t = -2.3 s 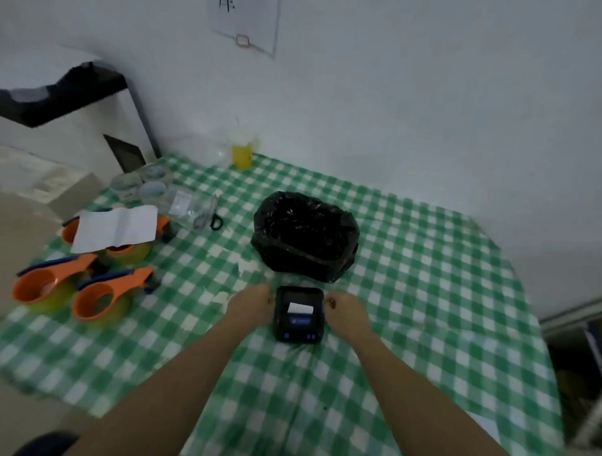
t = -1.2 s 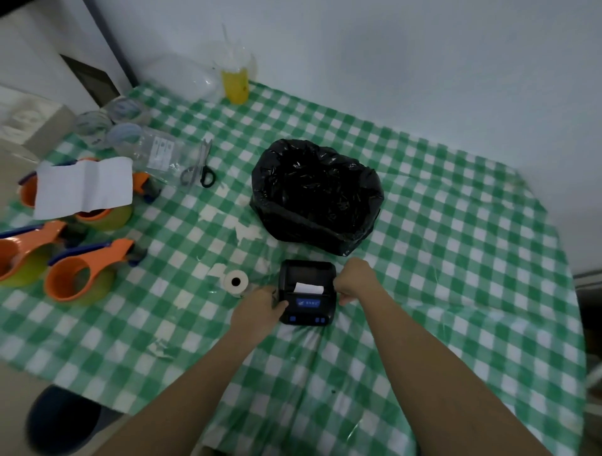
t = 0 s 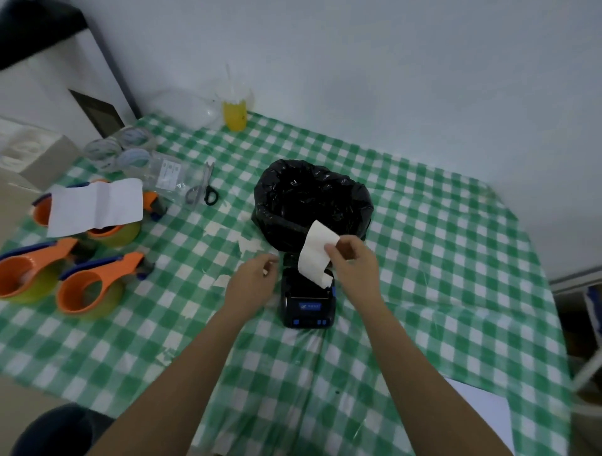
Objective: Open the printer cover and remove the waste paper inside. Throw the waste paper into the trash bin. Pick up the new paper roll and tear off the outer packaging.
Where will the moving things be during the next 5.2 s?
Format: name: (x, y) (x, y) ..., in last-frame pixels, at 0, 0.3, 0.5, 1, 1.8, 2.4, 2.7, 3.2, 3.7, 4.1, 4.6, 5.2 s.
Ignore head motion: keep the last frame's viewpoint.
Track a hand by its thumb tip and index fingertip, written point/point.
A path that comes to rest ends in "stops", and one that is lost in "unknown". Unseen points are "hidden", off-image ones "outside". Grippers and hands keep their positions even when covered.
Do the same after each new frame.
white waste paper strip: (317, 253) (328, 180) (319, 213) stops
white paper roll: hidden hidden hidden (247, 290) (311, 257) (314, 263) (317, 264) (319, 259) (313, 252) (310, 244) (310, 240) (279, 228)
red-bordered sealing sticker: hidden hidden hidden hidden (319, 252) (319, 260) (321, 260) (323, 254) (318, 246) (315, 240) (319, 239) (321, 201)
left hand: (274, 263)/(277, 257) (262, 256)/(264, 255) (249, 270)/(249, 263) (248, 298)/(245, 277) (308, 249)/(312, 231) (311, 253)/(318, 228) (313, 251)/(321, 230) (314, 244)/(324, 226) (308, 238)/(314, 218) (308, 231)/(312, 215) (307, 233)/(306, 220) (279, 223)/(274, 218)
right hand: (327, 244)/(332, 251) (336, 183)/(338, 188) (322, 218)/(323, 209) (299, 266)/(291, 262) (330, 250)/(321, 241) (332, 251)/(328, 249) (335, 250)/(332, 252) (338, 244)/(334, 246) (334, 245)/(330, 248) (332, 238)/(330, 234) (334, 237)/(332, 239) (336, 186)/(335, 207)

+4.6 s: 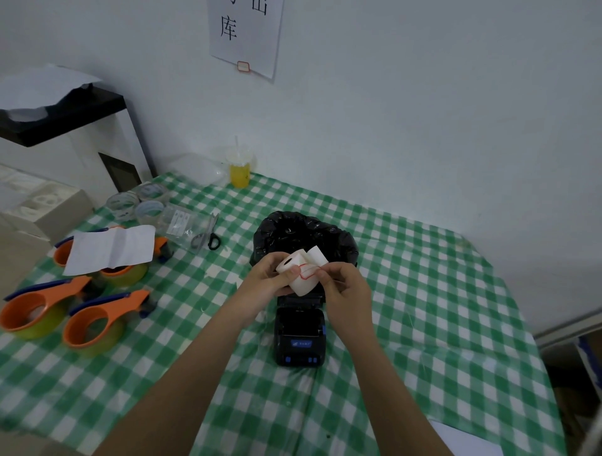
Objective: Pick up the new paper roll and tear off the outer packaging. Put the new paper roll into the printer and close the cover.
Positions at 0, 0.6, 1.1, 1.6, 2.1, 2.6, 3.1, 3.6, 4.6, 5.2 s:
white paper roll: (299, 272) (275, 267) (277, 265) (276, 265) (291, 278) (301, 295) (299, 307) (299, 319) (298, 320) (300, 325)
red-bordered sealing sticker: (307, 271) (311, 244) (305, 232) hidden hidden hidden hidden hidden hidden hidden
left hand: (297, 266)/(297, 257) (274, 261)/(270, 258) (277, 262)/(273, 257) (277, 262)/(273, 257) (293, 265)/(293, 266) (309, 281)/(306, 290) (295, 300)/(297, 296) (279, 304)/(270, 298) (286, 299)/(289, 286) (284, 312)/(289, 307)
right hand: (319, 270)/(317, 270) (323, 232)/(323, 250) (305, 235)/(311, 234) (306, 237)/(306, 235) (309, 289)/(302, 267) (298, 306)/(301, 271) (297, 317)/(303, 296) (301, 327)/(304, 310) (306, 331)/(307, 331) (310, 334)/(309, 337)

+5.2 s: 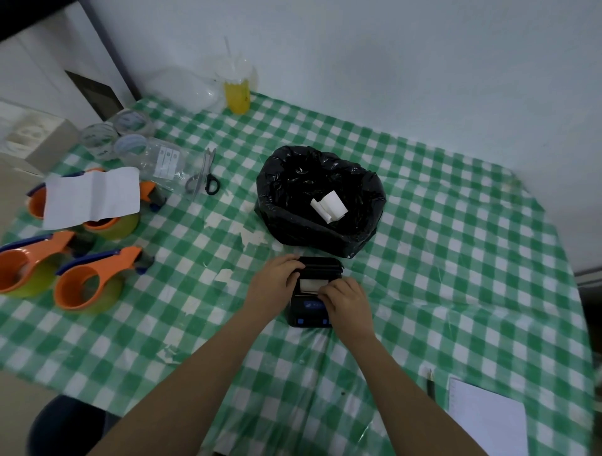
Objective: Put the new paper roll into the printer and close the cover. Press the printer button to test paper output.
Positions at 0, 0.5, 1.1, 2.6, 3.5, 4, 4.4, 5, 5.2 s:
left hand: (295, 273)/(300, 266) (293, 283)/(301, 272) (291, 289)/(296, 274) (300, 319)/(295, 296) (299, 320)/(295, 301) (299, 320)/(293, 301) (298, 320)/(293, 302) (299, 322)/(289, 300) (291, 325)/(286, 299)
right hand: (325, 295)/(324, 298) (325, 294)/(323, 297) (322, 293)/(324, 288) (349, 329)/(350, 305) (348, 333)/(351, 309) (346, 330)/(349, 307) (346, 332)/(350, 309) (349, 332)/(352, 308) (344, 327)/(349, 307)

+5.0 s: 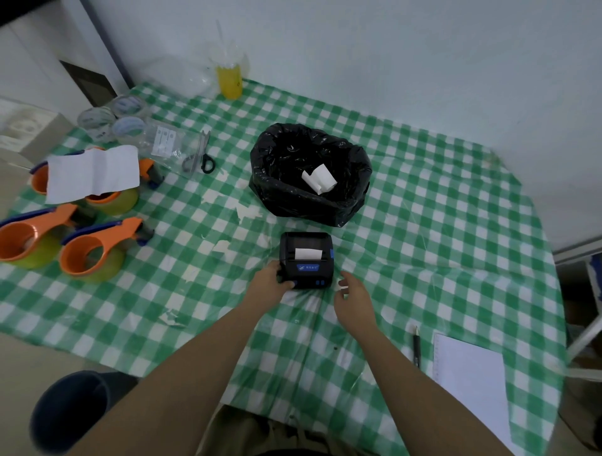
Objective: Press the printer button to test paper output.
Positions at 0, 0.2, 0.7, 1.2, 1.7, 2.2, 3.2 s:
left hand: (293, 283)/(284, 265) (285, 285)/(281, 264) (269, 283)/(272, 275) (271, 286)/(274, 279) (273, 282)/(278, 278) (274, 280)/(279, 275) (275, 270)/(281, 265)
right hand: (340, 291)/(343, 270) (335, 286)/(340, 269) (324, 282)/(333, 268) (324, 282)/(333, 271) (324, 281)/(332, 272) (325, 282)/(333, 275) (331, 269)/(332, 272)

